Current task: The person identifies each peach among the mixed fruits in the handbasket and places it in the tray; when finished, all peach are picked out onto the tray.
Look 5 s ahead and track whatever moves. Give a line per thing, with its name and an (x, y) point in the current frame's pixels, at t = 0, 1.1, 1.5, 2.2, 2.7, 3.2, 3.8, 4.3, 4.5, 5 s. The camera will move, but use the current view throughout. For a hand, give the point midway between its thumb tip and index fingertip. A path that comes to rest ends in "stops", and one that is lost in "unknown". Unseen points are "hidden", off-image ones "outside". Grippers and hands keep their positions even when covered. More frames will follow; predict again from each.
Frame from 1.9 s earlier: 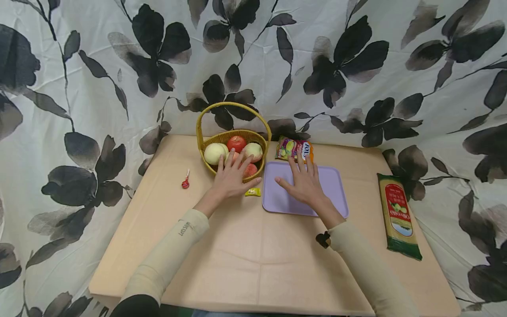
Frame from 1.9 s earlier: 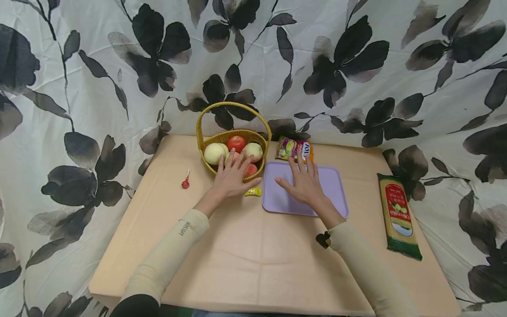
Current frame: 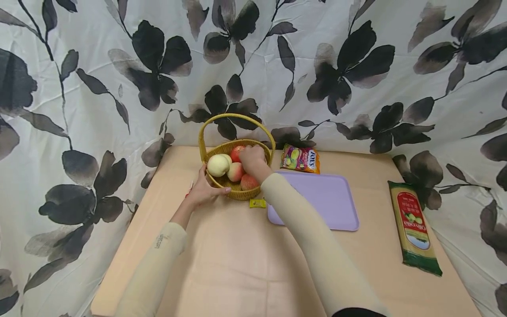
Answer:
pink-red peach: (252, 161) (250, 165) (264, 173) (284, 205) (278, 210) stops
right hand: (244, 159) (243, 164) (259, 175) (279, 207) (274, 211) (273, 210) (273, 207) (255, 178) (242, 174) (239, 182)

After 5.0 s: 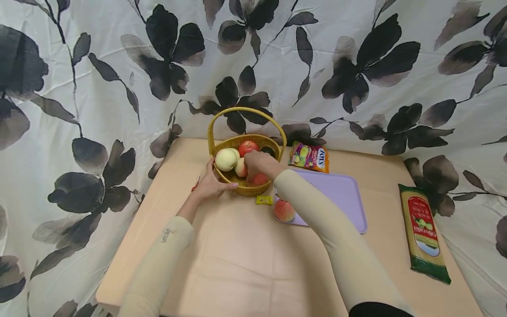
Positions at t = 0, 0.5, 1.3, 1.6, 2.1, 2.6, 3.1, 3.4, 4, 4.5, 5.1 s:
pink-red peach: (258, 178) (257, 177) (259, 176) (259, 173) (265, 172) (303, 186) (317, 206) (313, 211) (309, 213) stops
right hand: (248, 178) (249, 179) (252, 175) (252, 170) (260, 169) (296, 183) (311, 203) (309, 209) (304, 212) (303, 211) (289, 190)

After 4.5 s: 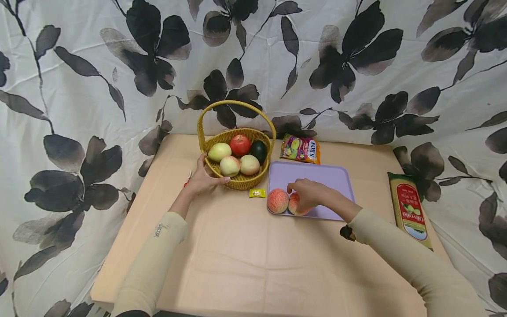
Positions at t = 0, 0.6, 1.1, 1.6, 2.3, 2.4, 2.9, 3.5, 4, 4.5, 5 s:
pale yellow peach: (230, 166) (230, 166) (230, 166) (229, 166) (232, 170) (232, 170) (230, 169) (239, 157) (279, 163) (324, 182) (323, 203)
right hand: (294, 203) (280, 183) (237, 161) (221, 159) (223, 166) (222, 168) (223, 169) (234, 156) (276, 166) (319, 185) (320, 203)

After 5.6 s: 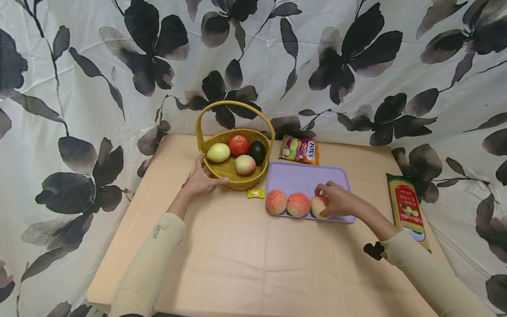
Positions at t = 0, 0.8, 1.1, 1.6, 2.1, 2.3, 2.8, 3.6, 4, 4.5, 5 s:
right hand: (318, 207) (318, 207) (317, 207) (315, 199) (266, 170) (248, 163) (240, 161) (234, 164) (235, 169) (239, 168) (253, 168)

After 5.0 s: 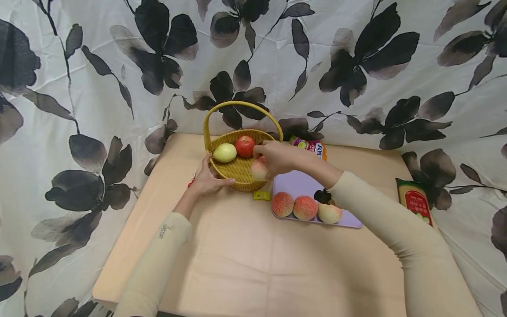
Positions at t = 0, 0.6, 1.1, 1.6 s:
small yellow-pink peach: (261, 169) (340, 180) (355, 210) (351, 213)
right hand: (261, 169) (338, 181) (353, 211) (351, 215)

